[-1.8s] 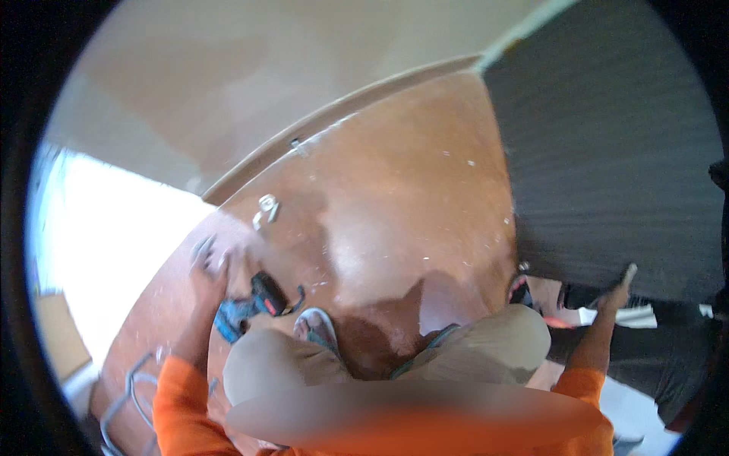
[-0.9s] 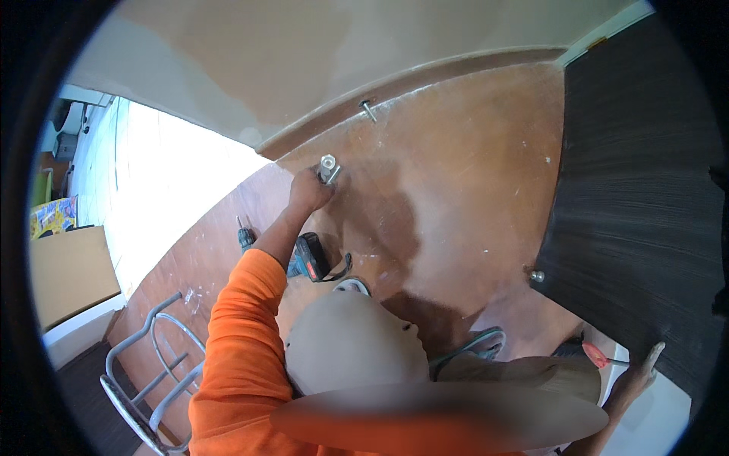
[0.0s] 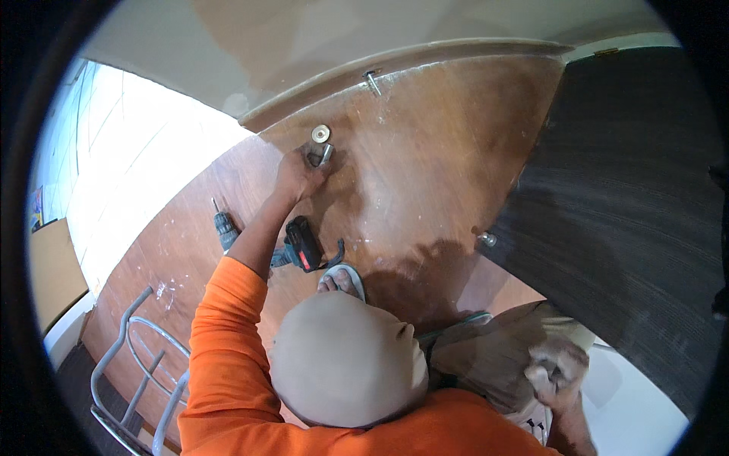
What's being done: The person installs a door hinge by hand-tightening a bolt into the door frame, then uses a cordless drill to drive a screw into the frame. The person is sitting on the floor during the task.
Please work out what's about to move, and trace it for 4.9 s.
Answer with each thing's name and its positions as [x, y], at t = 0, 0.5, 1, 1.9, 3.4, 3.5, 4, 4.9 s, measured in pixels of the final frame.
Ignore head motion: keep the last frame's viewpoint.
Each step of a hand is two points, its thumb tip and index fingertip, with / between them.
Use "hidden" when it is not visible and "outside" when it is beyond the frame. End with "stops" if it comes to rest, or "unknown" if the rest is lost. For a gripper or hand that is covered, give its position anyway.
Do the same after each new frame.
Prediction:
metal door stopper cylinder: [327, 154] [304, 162] [318, 155] [333, 130] [345, 134] [344, 134] [346, 136] hidden
round metal base plate: [321, 133] [321, 133] [321, 133] hidden [353, 161] [352, 162] [355, 164] hidden
left hand: [328, 161]/[320, 152] [309, 170]/[307, 166] [325, 161]/[325, 158] [332, 139]/[327, 130] [352, 137]/[350, 140] [353, 138]/[351, 142] [355, 141]/[353, 143] [394, 110]/[391, 111]
right hand: [524, 369]/[536, 356] [429, 304]/[431, 295] [476, 233]/[481, 229] [433, 203]/[434, 203] [386, 106]/[384, 108] [386, 107]/[384, 110] [386, 97]/[396, 106] [428, 147]/[425, 139]

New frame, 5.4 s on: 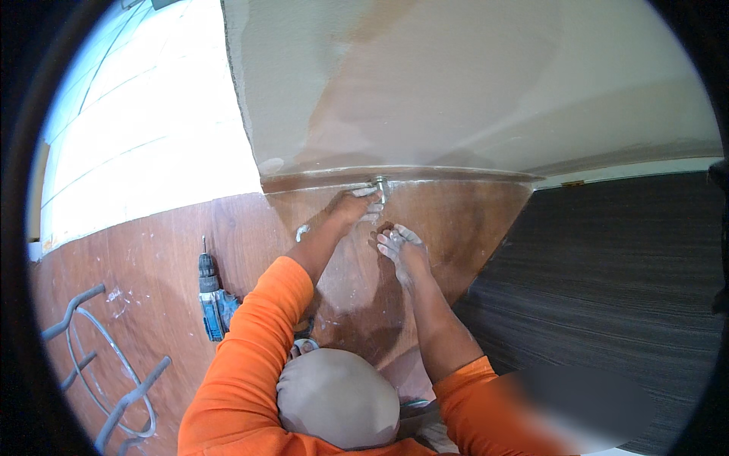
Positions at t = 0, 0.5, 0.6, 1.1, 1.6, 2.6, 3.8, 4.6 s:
right hand: [395, 235]/[393, 227] [388, 213]/[388, 204] [385, 212]/[388, 203] [387, 208]/[388, 201] [387, 207]/[387, 200] [388, 204]/[384, 200] [384, 206]/[375, 203] [381, 206]/[374, 204]

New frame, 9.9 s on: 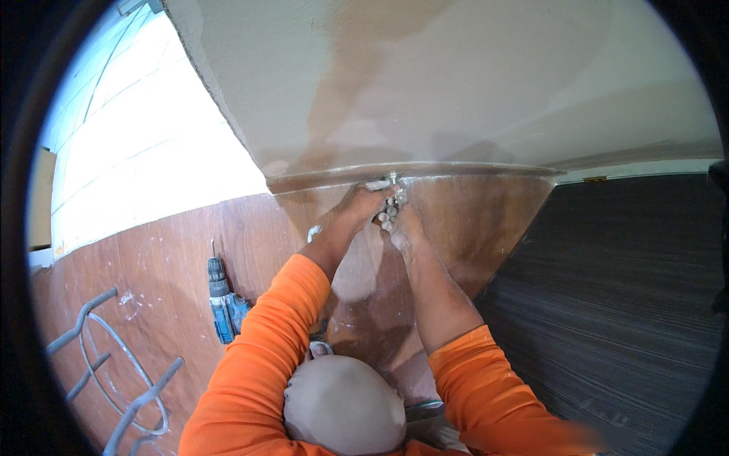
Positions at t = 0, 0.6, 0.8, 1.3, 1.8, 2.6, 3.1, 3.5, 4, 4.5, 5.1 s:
dark wooden door: [613, 294] [613, 294] [613, 294] [618, 314] [598, 271] [573, 221] [558, 213] [557, 215] [552, 216] [552, 213] [557, 235]
left hand: [397, 191]/[396, 194] [383, 192]/[384, 194] [386, 216]/[383, 207] [386, 236]/[386, 227] [382, 235]/[381, 225] [377, 230]/[378, 219] [382, 207]/[385, 199] [389, 203]/[396, 206] [386, 204]/[388, 209] [387, 206]/[387, 210] [386, 207]/[397, 201]
right hand: [397, 196]/[387, 200] [386, 258]/[378, 267] [394, 307]/[385, 312] [431, 338]/[425, 339] [405, 294]/[404, 289] [393, 250]/[388, 238] [394, 245]/[393, 233] [400, 248]/[399, 235] [403, 242]/[397, 229] [389, 257]/[391, 234] [381, 272]/[398, 239]

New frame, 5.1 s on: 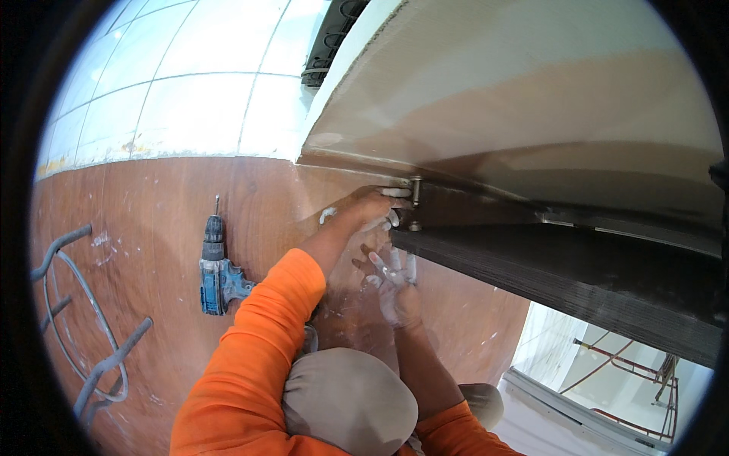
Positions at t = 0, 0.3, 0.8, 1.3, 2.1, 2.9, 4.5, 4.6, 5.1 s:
dark wooden door: [560, 271] [560, 268] [560, 256] [553, 255] [555, 262] [557, 262] stops
left hand: [401, 205]/[411, 203] [393, 208]/[407, 205] [402, 206]/[394, 210] [408, 200]/[412, 203] [409, 205]/[404, 208] [411, 216]/[412, 184] [404, 209]/[398, 203] stops
right hand: [390, 269]/[408, 240] [390, 265]/[408, 239] [391, 252]/[410, 226] [392, 254]/[410, 228] [393, 259]/[407, 232] [395, 261]/[407, 235] [395, 255]/[407, 228] stops

